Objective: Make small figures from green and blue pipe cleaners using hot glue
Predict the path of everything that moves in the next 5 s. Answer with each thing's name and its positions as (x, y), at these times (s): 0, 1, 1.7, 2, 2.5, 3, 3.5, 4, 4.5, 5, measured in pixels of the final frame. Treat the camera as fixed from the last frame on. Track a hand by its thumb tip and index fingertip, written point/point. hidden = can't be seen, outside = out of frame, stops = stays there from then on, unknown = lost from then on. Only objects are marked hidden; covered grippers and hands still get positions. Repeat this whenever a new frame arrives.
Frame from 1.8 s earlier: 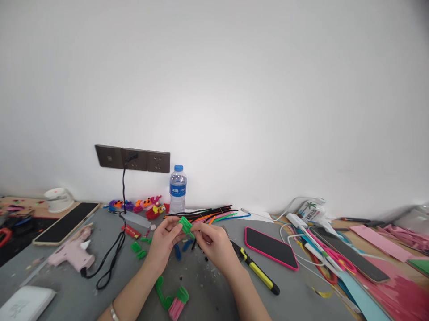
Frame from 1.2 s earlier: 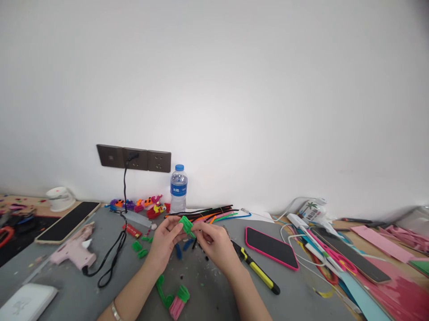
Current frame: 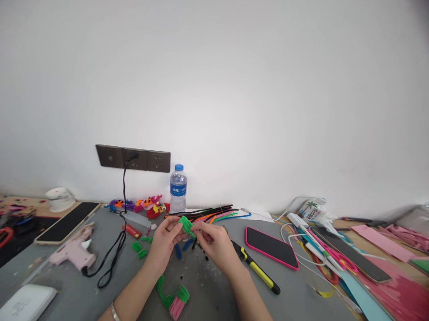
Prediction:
left hand: (183, 222)/(180, 220) (183, 222)/(180, 218) (183, 222)/(180, 218) (183, 222)/(180, 218) (183, 222)/(180, 218) (183, 222)/(180, 219) (183, 221)/(179, 218) (185, 223)/(182, 215) (188, 228)/(185, 222) (189, 229)/(185, 224)
right hand: (196, 230)/(190, 233) (196, 230)/(190, 233) (196, 229)/(191, 232) (196, 230)/(191, 233) (196, 230)/(190, 233) (196, 230)/(190, 233) (202, 226)/(197, 225) (198, 222)/(203, 230) (195, 226)/(197, 230) (194, 227)/(201, 236)

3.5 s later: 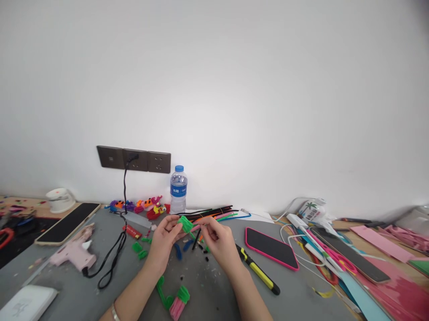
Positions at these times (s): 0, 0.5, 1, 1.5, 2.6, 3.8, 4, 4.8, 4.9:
left hand: (183, 222)/(179, 219) (185, 224)/(182, 216) (189, 229)/(186, 222) (190, 230)/(186, 224) (190, 230)/(187, 222) (188, 227)/(188, 223) (188, 227)/(187, 224) (189, 229)/(186, 228) (189, 229)/(187, 228)
right hand: (202, 227)/(197, 226) (198, 222)/(203, 231) (195, 226)/(198, 231) (195, 227)/(202, 236) (195, 228)/(195, 225) (195, 229)/(195, 226) stops

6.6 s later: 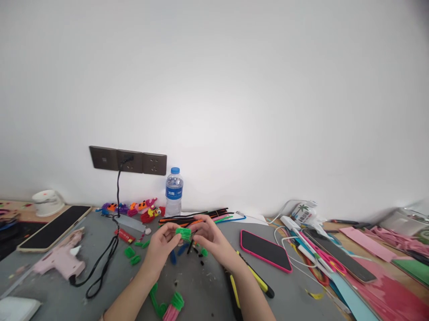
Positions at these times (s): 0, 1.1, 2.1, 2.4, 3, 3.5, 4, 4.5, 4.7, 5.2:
small green pipe cleaner figure: (184, 235) (180, 229) (192, 267) stops
bunch of multicolored pipe cleaners: (200, 216) (200, 216) (196, 225) (196, 224) (201, 224) (202, 223) stops
left hand: (183, 233)/(180, 230) (176, 227)/(175, 223) (197, 282)/(196, 265) (196, 282)/(197, 264) (196, 274)/(198, 254) (194, 257)/(193, 238) (192, 252)/(191, 235) (192, 250)/(191, 236) (190, 248)/(189, 235) (188, 246)/(187, 236)
right hand: (196, 233)/(195, 220) (226, 228)/(221, 226) (225, 228)/(220, 220) (225, 227)/(221, 227) (236, 215)/(230, 215) (230, 222)/(227, 217) (231, 219)/(231, 212) (224, 230)/(216, 218) (221, 231)/(213, 219) (220, 231)/(210, 225)

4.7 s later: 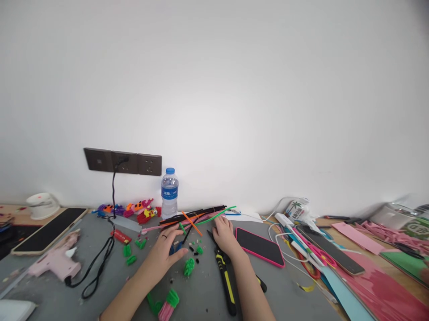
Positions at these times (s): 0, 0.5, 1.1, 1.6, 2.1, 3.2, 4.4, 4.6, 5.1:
long blue pipe cleaner: (225, 216) (224, 217) (223, 217) (224, 221) (225, 222) (240, 220) (230, 231) (227, 234) (223, 236)
left hand: (185, 246)/(185, 234) (184, 245)/(183, 235) (185, 245)/(184, 236) (185, 246)/(184, 238) (186, 246)/(185, 239) (186, 247)/(185, 238) (167, 225)/(166, 215) (168, 223)/(165, 209) (165, 220)/(164, 209)
right hand: (217, 229)/(209, 218) (216, 230)/(206, 224) (217, 231)/(203, 223) (215, 229)/(208, 225) (218, 227)/(213, 219) (246, 219)/(245, 209) (223, 215)/(224, 207) (218, 217)/(219, 209) (213, 220)/(213, 207)

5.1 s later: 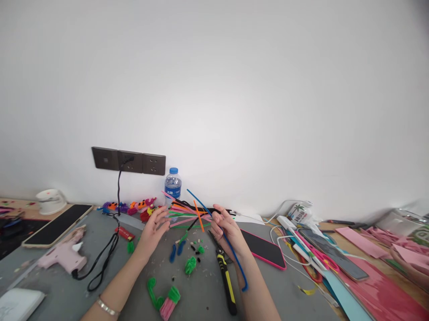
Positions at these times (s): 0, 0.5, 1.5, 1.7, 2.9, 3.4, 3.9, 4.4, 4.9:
long blue pipe cleaner: (225, 235) (241, 230) (219, 219) (205, 208) (209, 210) (220, 227) (216, 211) (198, 208) (192, 209)
left hand: (168, 219)/(167, 208) (150, 212)/(149, 207) (174, 229)/(180, 230) (176, 231)/(182, 231) (194, 249)/(183, 254) (172, 223)/(169, 226) (182, 228)/(183, 228) (196, 260)/(190, 267) (197, 266)/(189, 271)
right hand: (215, 220)/(215, 207) (221, 216)/(217, 208) (219, 207)/(209, 210) (202, 214)/(196, 213) (197, 219)/(197, 222) (186, 231)/(191, 237) (206, 213)/(202, 222) (192, 222)/(194, 237) (186, 226)/(189, 240)

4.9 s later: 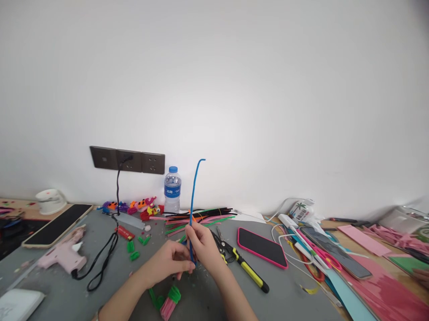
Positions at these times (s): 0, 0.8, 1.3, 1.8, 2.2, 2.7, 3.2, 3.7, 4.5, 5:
long blue pipe cleaner: (192, 208) (221, 212) (226, 237) (217, 214) (212, 209) (196, 215) (214, 208) (216, 222) (223, 214) (209, 217)
left hand: (197, 265)/(190, 270) (180, 224)/(176, 237) (170, 219)/(170, 224) (179, 225)/(181, 230) (189, 241)/(184, 249) (195, 270)/(184, 276) (188, 239)/(176, 250) (169, 218)/(165, 230) (178, 222)/(178, 234) (196, 255)/(191, 263)
right hand: (185, 225)/(189, 240) (196, 216)/(199, 226) (186, 226)/(191, 234) (195, 220)/(196, 226) (201, 216)/(198, 224) (189, 225)/(191, 231) (199, 215)/(200, 222) (190, 223)/(195, 231) (209, 211)/(205, 222) (202, 215)/(203, 237)

